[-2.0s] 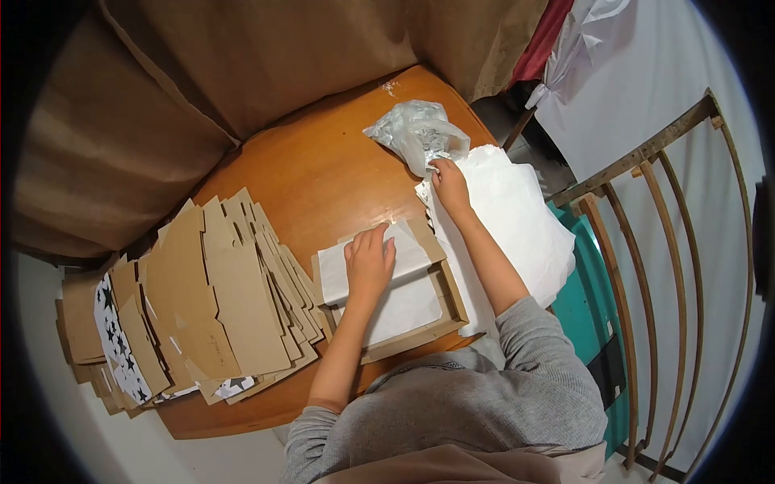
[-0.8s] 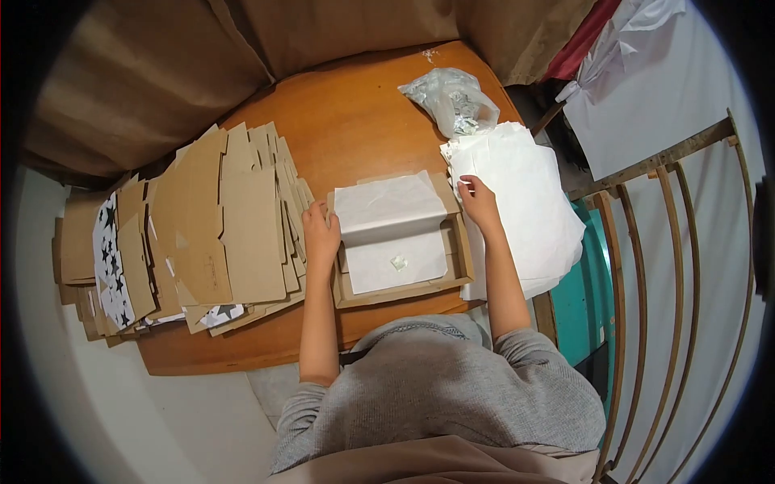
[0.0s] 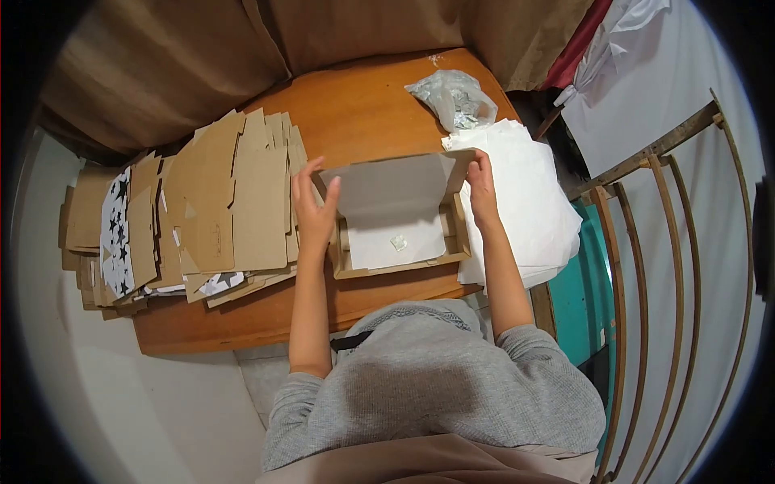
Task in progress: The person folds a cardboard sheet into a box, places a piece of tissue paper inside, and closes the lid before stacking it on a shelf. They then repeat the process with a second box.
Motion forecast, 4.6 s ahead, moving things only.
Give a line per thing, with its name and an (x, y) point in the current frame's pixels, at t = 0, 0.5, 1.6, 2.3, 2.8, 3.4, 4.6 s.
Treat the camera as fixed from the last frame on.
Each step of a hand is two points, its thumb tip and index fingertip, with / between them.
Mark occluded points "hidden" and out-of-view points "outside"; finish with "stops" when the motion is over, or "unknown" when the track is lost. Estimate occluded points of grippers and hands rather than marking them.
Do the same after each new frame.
left hand: (338, 181)/(320, 160) (382, 270)/(373, 250) (363, 260)/(374, 235) (378, 255)/(373, 233) (365, 254)/(371, 227) (357, 249)/(367, 219) (387, 251)/(388, 229)
right hand: (471, 160)/(463, 151) (445, 261)/(452, 232) (443, 250)/(440, 226) (451, 237)/(437, 214) (452, 238)/(439, 218) (438, 243)/(433, 219) (448, 235)/(434, 217)

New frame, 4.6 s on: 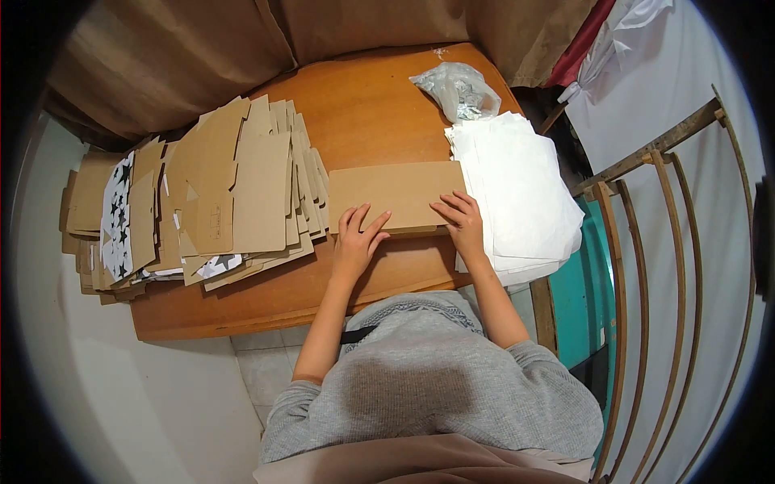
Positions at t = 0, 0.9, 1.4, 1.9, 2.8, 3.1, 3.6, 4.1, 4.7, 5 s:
brown cardboard shoe box: (397, 198) (398, 195) (398, 196) (397, 195) (392, 186) (385, 194) (387, 218) (401, 230) (316, 337) (232, 396)
left hand: (387, 235)/(388, 213) (368, 225)/(382, 211) (370, 229)/(376, 215) (363, 236)/(357, 221) (359, 213)/(342, 217) (377, 209)/(351, 208) (363, 226)/(347, 214) (387, 261)/(361, 238) (335, 388)/(288, 356) (265, 434)/(227, 413)
right hand: (449, 222)/(435, 203) (456, 222)/(435, 203) (431, 227)/(432, 209) (439, 201)/(443, 178) (423, 175)/(442, 152) (427, 196)/(444, 179) (423, 238)/(439, 220) (449, 272)/(447, 226) (394, 354)/(378, 305) (300, 408)/(275, 363)

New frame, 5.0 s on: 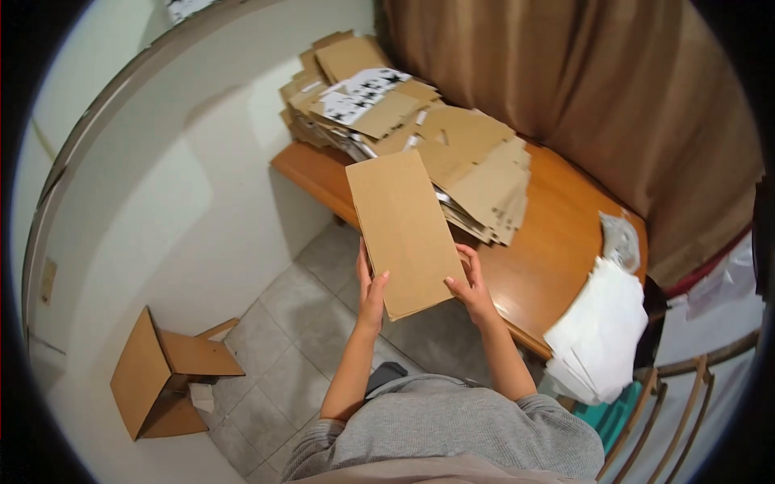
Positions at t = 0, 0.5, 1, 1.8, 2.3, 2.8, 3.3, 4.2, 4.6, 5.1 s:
brown cardboard shoe box: (406, 230) (246, 131) outside outside outside outside hidden hidden hidden hidden
left hand: (386, 273)/(364, 239) (244, 187)/(218, 160) (178, 25)/(153, 11) unknown
right hand: (446, 280)/(455, 247) (296, 183)/(314, 138) (241, 19)/outside unknown

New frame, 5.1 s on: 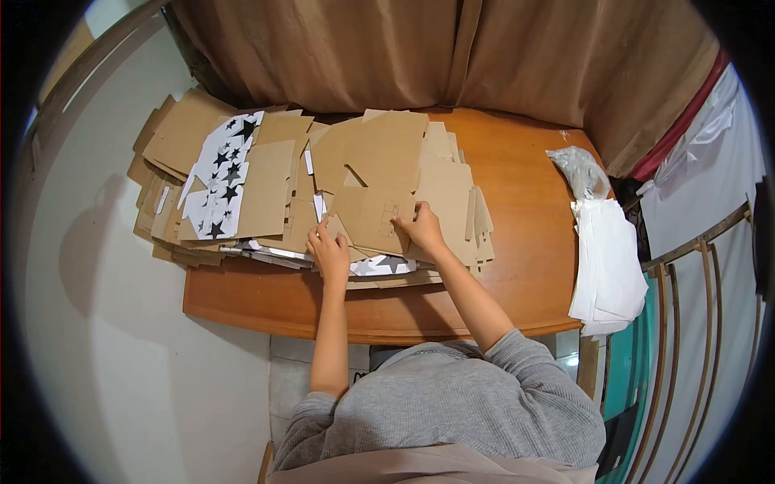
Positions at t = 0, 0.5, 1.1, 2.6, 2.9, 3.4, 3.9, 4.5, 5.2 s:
brown foldable cardboard shoe box: (375, 181) (389, 186) (461, 214) (517, 235) (522, 238) (535, 241) (540, 240) (534, 239) (544, 240)
left hand: (339, 234)/(326, 221) (347, 233)/(345, 232) (421, 228)/(421, 213) (508, 237)/(501, 229) (514, 235)/(507, 223) (536, 241)/(522, 215) (543, 249)/(530, 219) (545, 250)/(533, 222) (544, 246)/(544, 242)
right hand: (397, 215)/(415, 203) (422, 223)/(423, 213) (522, 268)/(514, 249) (559, 268)/(551, 265) (560, 275)/(552, 272) (571, 269)/(574, 255) (563, 268)/(570, 237) (556, 194)/(551, 183) (578, 259)/(571, 253)

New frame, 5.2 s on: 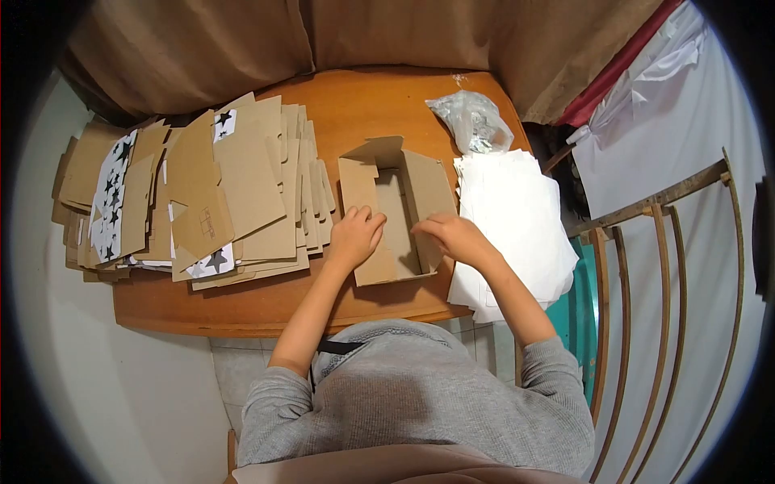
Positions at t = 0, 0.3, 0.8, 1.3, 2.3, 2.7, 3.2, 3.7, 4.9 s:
left hand: (380, 225)/(381, 221) (382, 224)/(383, 220) (377, 225)/(381, 220) (380, 225)/(383, 222) (380, 208)/(360, 176) (381, 206)/(368, 177) (382, 209)/(364, 178) (381, 210)/(354, 178) (382, 209)/(352, 177)
right hand: (428, 240)/(419, 232) (413, 285)/(403, 267) (395, 238)/(398, 238) (393, 239)/(391, 236) (391, 183)/(376, 173) (398, 181)/(379, 172) (402, 187)/(395, 164) (407, 198)/(399, 170) (398, 240)/(404, 236)

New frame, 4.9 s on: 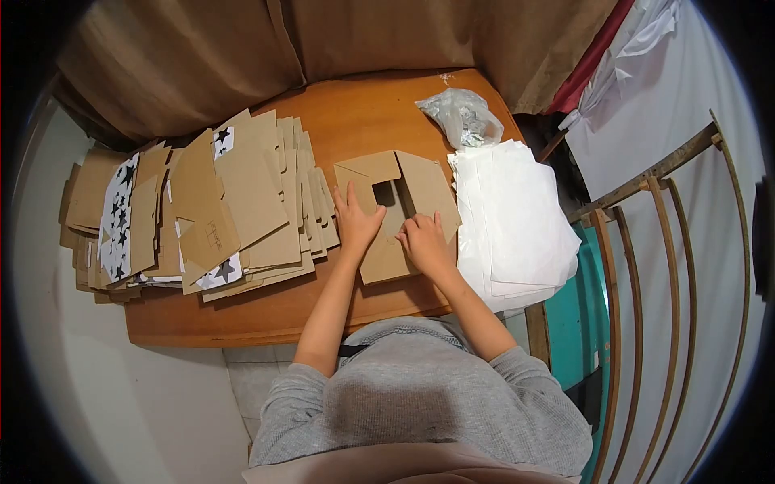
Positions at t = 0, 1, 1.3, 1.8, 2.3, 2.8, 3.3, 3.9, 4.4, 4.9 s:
brown foldable cardboard shoe box: (390, 217) (387, 215) (379, 216) (379, 216) (379, 215) (377, 215) (380, 215) (384, 218) (389, 214) (388, 188)
left hand: (380, 208)/(348, 180) (379, 205)/(348, 182) (372, 199)/(344, 181) (378, 209)/(348, 183) (376, 207)/(348, 184) (375, 209)/(348, 184) (382, 216)/(356, 188) (368, 211)/(343, 194) (371, 229)/(344, 201) (296, 214)/(304, 192)
right hand: (398, 236)/(404, 231) (434, 223)/(442, 196) (398, 245)/(389, 212) (397, 246)/(388, 214) (396, 248)/(387, 219) (387, 250)/(385, 224) (392, 247)/(400, 217) (414, 225)/(418, 212) (412, 219)/(426, 191) (404, 247)/(387, 233)

